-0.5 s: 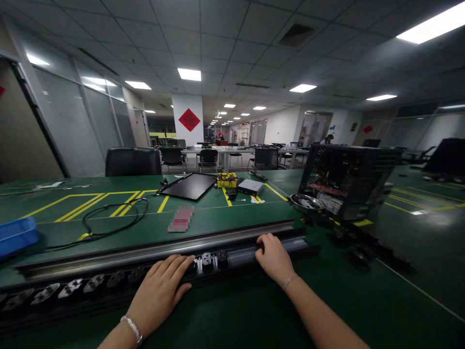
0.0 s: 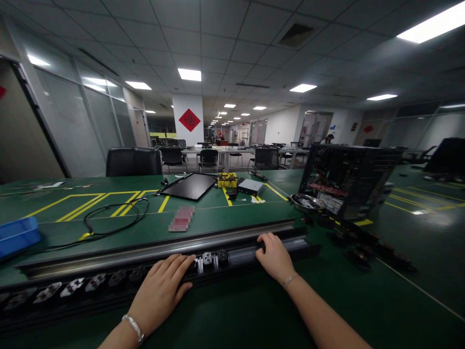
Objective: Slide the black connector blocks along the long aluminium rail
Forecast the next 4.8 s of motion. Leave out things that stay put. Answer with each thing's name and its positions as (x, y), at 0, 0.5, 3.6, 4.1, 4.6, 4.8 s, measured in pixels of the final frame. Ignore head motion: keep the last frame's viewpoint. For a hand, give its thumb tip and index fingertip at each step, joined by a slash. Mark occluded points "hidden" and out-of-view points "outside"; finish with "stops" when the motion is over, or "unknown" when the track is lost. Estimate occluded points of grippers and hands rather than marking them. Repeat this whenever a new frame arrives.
left hand: (189, 281)/(194, 257) (189, 282)/(194, 258) outside outside (208, 280)/(210, 255) (217, 274)/(218, 252)

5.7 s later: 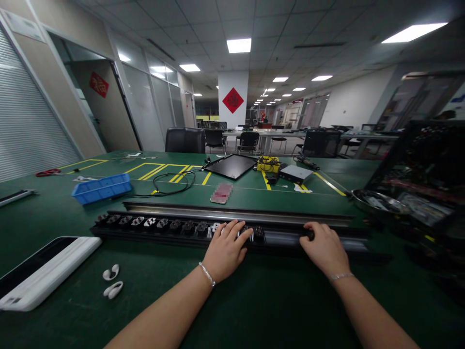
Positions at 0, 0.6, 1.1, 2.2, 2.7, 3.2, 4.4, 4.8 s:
black connector block: (310, 235) (311, 234) (315, 235) (316, 234) (318, 234) (320, 234) stops
right hand: (307, 235)/(305, 229) (311, 237)/(305, 230) (311, 237)/(311, 230) (311, 237)/(309, 231) (316, 238)/(310, 230) (318, 238)/(312, 230) (321, 238)/(315, 231) (322, 239)/(315, 231)

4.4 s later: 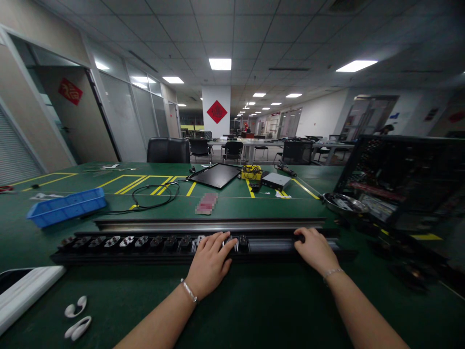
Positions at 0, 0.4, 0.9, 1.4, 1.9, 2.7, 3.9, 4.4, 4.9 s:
black connector block: (301, 238) (302, 238) (302, 238) (302, 238) (302, 238) (304, 237) (306, 237) (309, 237) (311, 237)
right hand: (301, 241)/(295, 235) (301, 242)/(295, 235) (301, 241)/(295, 234) (301, 241)/(296, 236) (301, 241)/(296, 235) (304, 241)/(298, 234) (307, 241)/(300, 234) (307, 240)/(306, 234) (307, 240)/(307, 233)

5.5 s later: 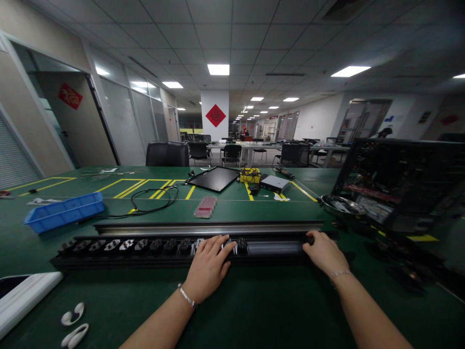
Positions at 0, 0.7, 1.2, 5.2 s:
black connector block: (311, 239) (315, 242) (317, 240) (325, 241)
right hand: (308, 242)/(307, 235) (309, 242)/(315, 236) (310, 242)/(314, 236) (319, 241)/(321, 236)

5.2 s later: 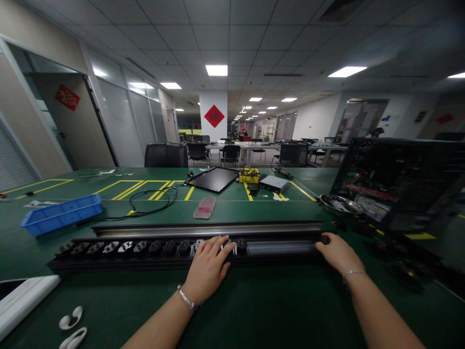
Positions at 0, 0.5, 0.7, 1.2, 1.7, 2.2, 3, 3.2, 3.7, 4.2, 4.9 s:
black connector block: (325, 240) (327, 240) (327, 240) (328, 239) (330, 239) (332, 239) (335, 239) (336, 239) (336, 239) stops

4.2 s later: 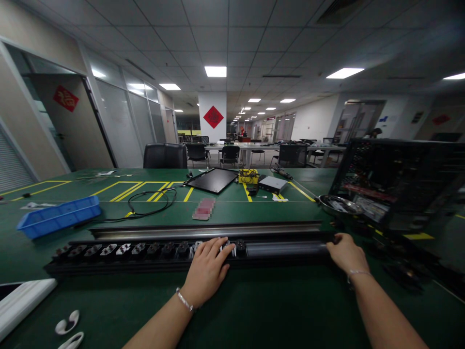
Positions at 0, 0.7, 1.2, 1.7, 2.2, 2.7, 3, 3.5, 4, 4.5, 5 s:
black connector block: (337, 238) (339, 239) (340, 239) (340, 239) (336, 240) (342, 240) (347, 242) (370, 247) hidden hidden hidden
right hand: (327, 241)/(334, 237) (330, 241)/(337, 236) (331, 241)/(338, 237) (331, 241)/(337, 235) (328, 244)/(337, 234) (335, 244)/(344, 238) (338, 243)/(345, 238) (352, 243)/(366, 242) unknown

